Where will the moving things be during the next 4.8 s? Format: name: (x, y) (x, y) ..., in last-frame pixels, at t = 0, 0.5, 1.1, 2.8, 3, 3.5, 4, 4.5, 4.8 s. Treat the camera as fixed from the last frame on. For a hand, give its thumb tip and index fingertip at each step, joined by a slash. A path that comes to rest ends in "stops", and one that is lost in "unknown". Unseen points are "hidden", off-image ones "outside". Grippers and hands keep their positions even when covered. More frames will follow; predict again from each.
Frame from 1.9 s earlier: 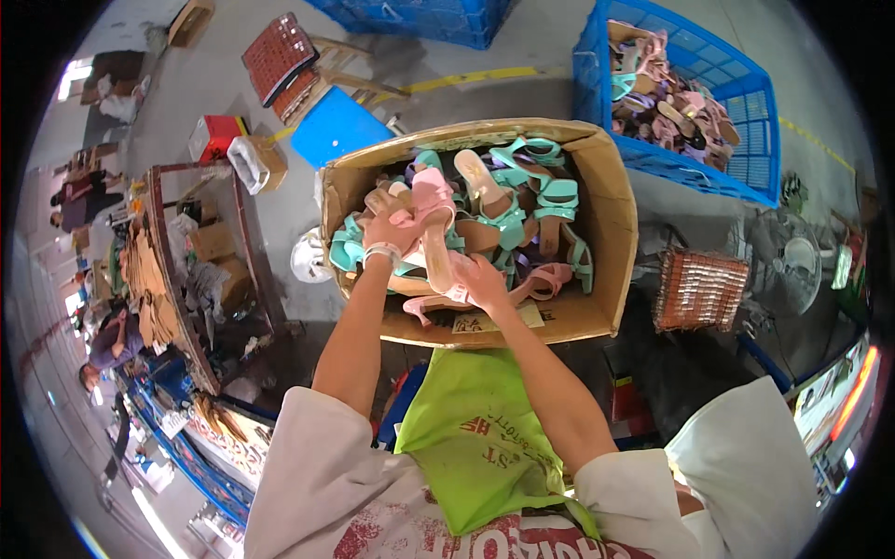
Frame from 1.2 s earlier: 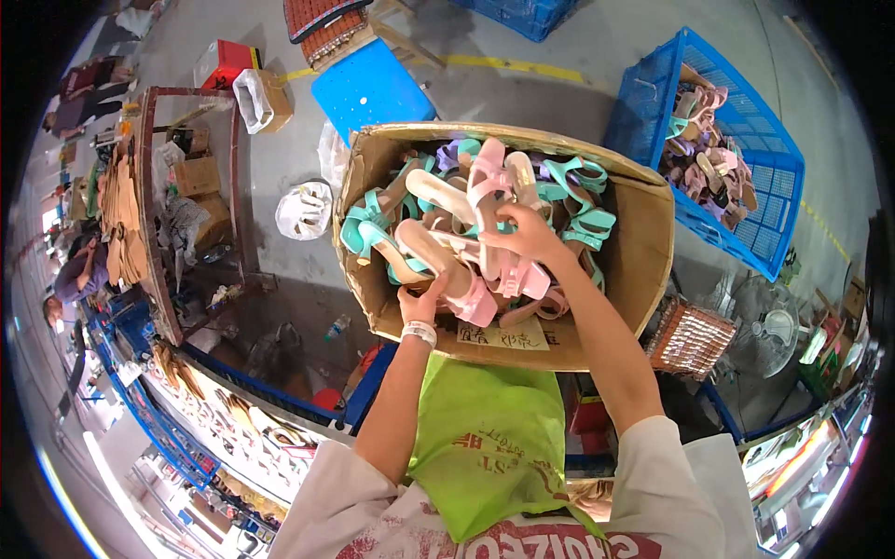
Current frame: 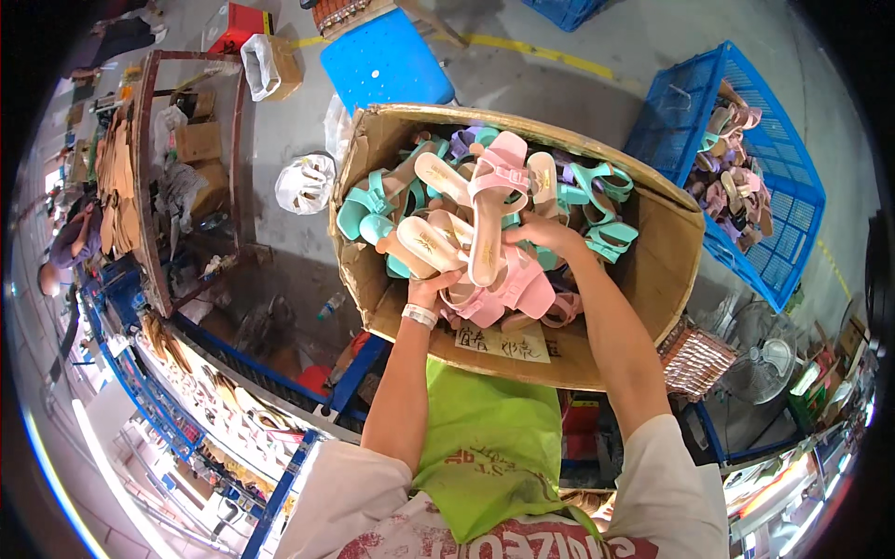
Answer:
bunch of pink and mint sandals: (473, 238) (477, 240) (492, 251) outside outside (465, 556) hidden hidden hidden
mint green heeled sandal: hidden hidden hidden hidden hidden hidden (438, 534) (392, 519) (404, 505)
left hand: (456, 275)/(445, 250) (457, 280)/(450, 253) (462, 294)/(470, 268) outside outside (489, 558)/(487, 558) (497, 553)/(501, 553) (415, 527)/(411, 523) (395, 512)/(394, 508)
right hand: (497, 237)/(510, 213) (502, 252)/(504, 233) (526, 274)/(544, 254) outside outside outside (436, 547)/(436, 547) (387, 544)/(393, 540) (389, 519)/(389, 510)

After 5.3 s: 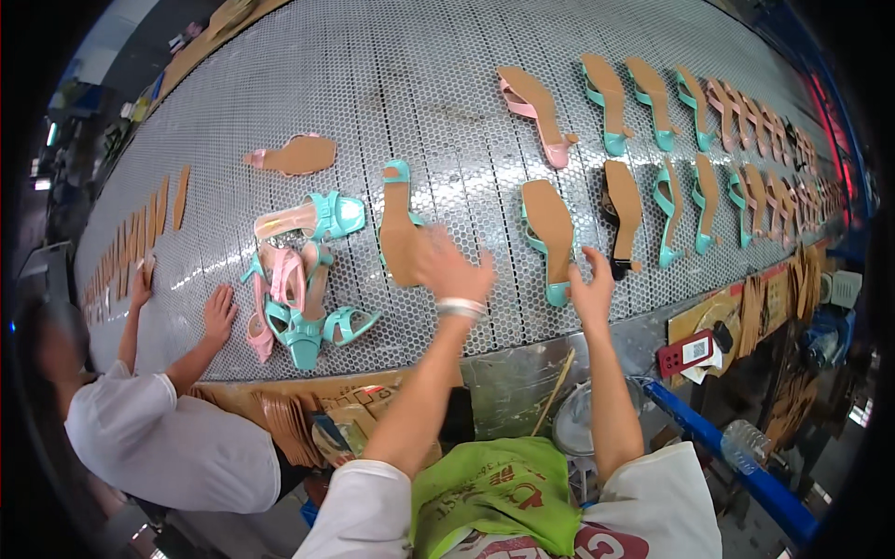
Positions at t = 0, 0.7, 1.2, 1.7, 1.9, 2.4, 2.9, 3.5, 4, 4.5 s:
mint green heeled sandal: (400, 224) (460, 255) (481, 237) (481, 237) (481, 237) (481, 237) (481, 237) (497, 244) (544, 238) (544, 238)
mint green buckle sandal: (306, 328) (306, 328) (299, 345) (248, 430) (310, 376) (478, 123) (445, 129) stops
mint green cross-strap sandal: (348, 326) (348, 326) (348, 326) (348, 326) (348, 326) (348, 326) (387, 317) (357, 371) (342, 374) (422, 289)
left hand: (478, 253)/(439, 232) (444, 261)/(458, 233) (313, 352)/(298, 346) (232, 437)/(225, 405) (261, 374)/(274, 346) (390, 246)/(388, 233) (403, 329)/(392, 311) (384, 363)/(368, 347) (336, 332)/(345, 321) (367, 330)/(334, 312)
right hand: (567, 265)/(577, 251) (477, 315)/(482, 305) (364, 330)/(361, 290) (387, 374)/(368, 338) (404, 345)/(414, 294) (479, 146)/(487, 138) (482, 204)/(493, 181) (511, 301)/(506, 293) (429, 385)/(433, 350) (481, 301)/(476, 296)

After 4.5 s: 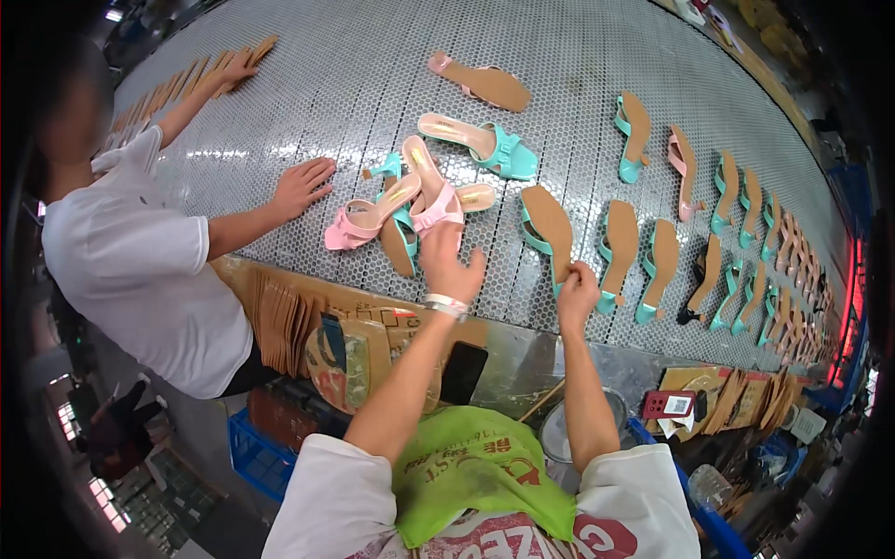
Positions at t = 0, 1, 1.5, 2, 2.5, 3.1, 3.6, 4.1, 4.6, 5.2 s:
mint green cross-strap sandal: (550, 238) (592, 234) (600, 228) stops
mint green buckle sandal: (480, 145) (480, 145) (495, 139) (589, 147) (604, 114) stops
pink heeled sandal: (481, 82) (481, 82) (481, 82) (481, 82) (512, 79) (514, 96) (529, 88) (536, 92) stops
pink buckle sandal: (432, 189) (463, 180) (386, 167) (456, 118) (456, 118) (456, 118) (456, 118) (390, 170) (514, 246) (519, 230)
left hand: (482, 251)/(458, 220) (465, 242)/(477, 198) (384, 217)/(383, 169) (576, 175)/(570, 172) (509, 83)/(514, 66) (479, 128)/(473, 120) (518, 157)/(509, 145) (378, 229)/(367, 179) (450, 250)/(443, 240) (495, 279)/(495, 282)
right hand: (573, 273)/(570, 266) (579, 247)/(591, 242) (506, 172)/(515, 139) (617, 109)/(619, 100) (583, 159)/(592, 145) (579, 158)/(589, 147) (584, 158)/(596, 142) (399, 222)/(405, 213) (561, 307)/(545, 303) (529, 245)/(538, 240)

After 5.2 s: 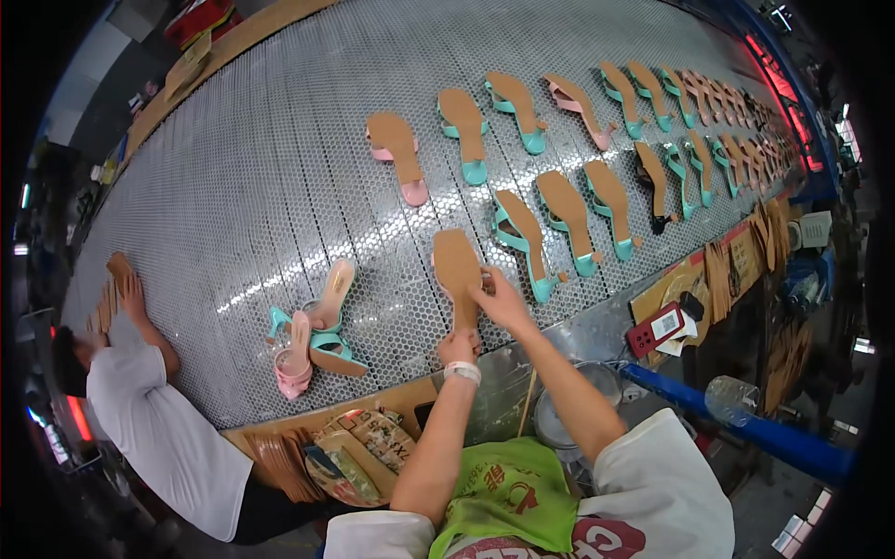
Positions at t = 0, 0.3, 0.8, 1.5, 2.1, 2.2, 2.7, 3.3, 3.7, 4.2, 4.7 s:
pink buckle sandal: (457, 277) (457, 253) (477, 255) stops
mint green heeled sandal: (330, 299) (330, 299) (330, 299) (328, 316) (343, 161) (333, 168) (341, 173) stops
pink heeled sandal: (294, 358) (294, 358) (295, 368) (283, 424) (339, 315) (357, 293) (397, 268) (411, 277) stops
mint green heeled sandal: (326, 351) (326, 351) (326, 351) (326, 351) (326, 351) (326, 351) (326, 351) (311, 368) (301, 280) (280, 206) (288, 237)
left hand: (468, 323)/(469, 326) (478, 301)/(482, 302) (331, 319)/(307, 301) (262, 442)/(265, 448) (360, 361)/(356, 347) (393, 338)/(388, 326) (438, 319)/(430, 303) (283, 360)/(289, 331) (304, 314)/(307, 304) (311, 243)/(305, 239) (389, 471)/(387, 465)
right hand: (477, 279)/(485, 267) (482, 286)/(484, 277) (379, 273)/(378, 246) (339, 283)/(335, 268) (361, 205)/(359, 192) (371, 206)/(372, 189) (456, 345)/(458, 326) (368, 381)/(369, 364) (339, 284)/(346, 253) (397, 373)/(394, 365) (390, 408)/(389, 407)

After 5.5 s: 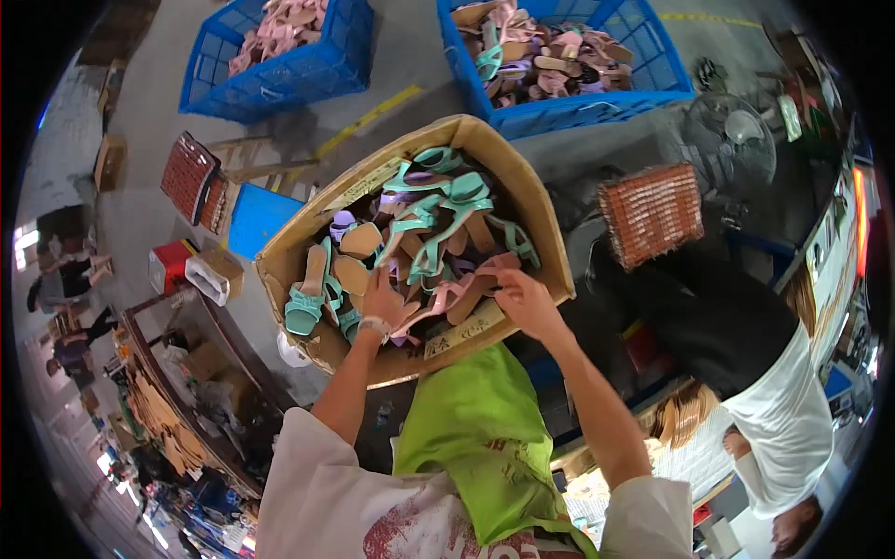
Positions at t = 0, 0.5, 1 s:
bunch of mint green sandals: (441, 231) (428, 221) (416, 235)
left hand: (418, 306)/(389, 266) (412, 234)/(390, 201) (380, 248)/(378, 225)
right hand: (503, 295)/(506, 280) (472, 227)/(486, 208) (453, 226)/(466, 219)

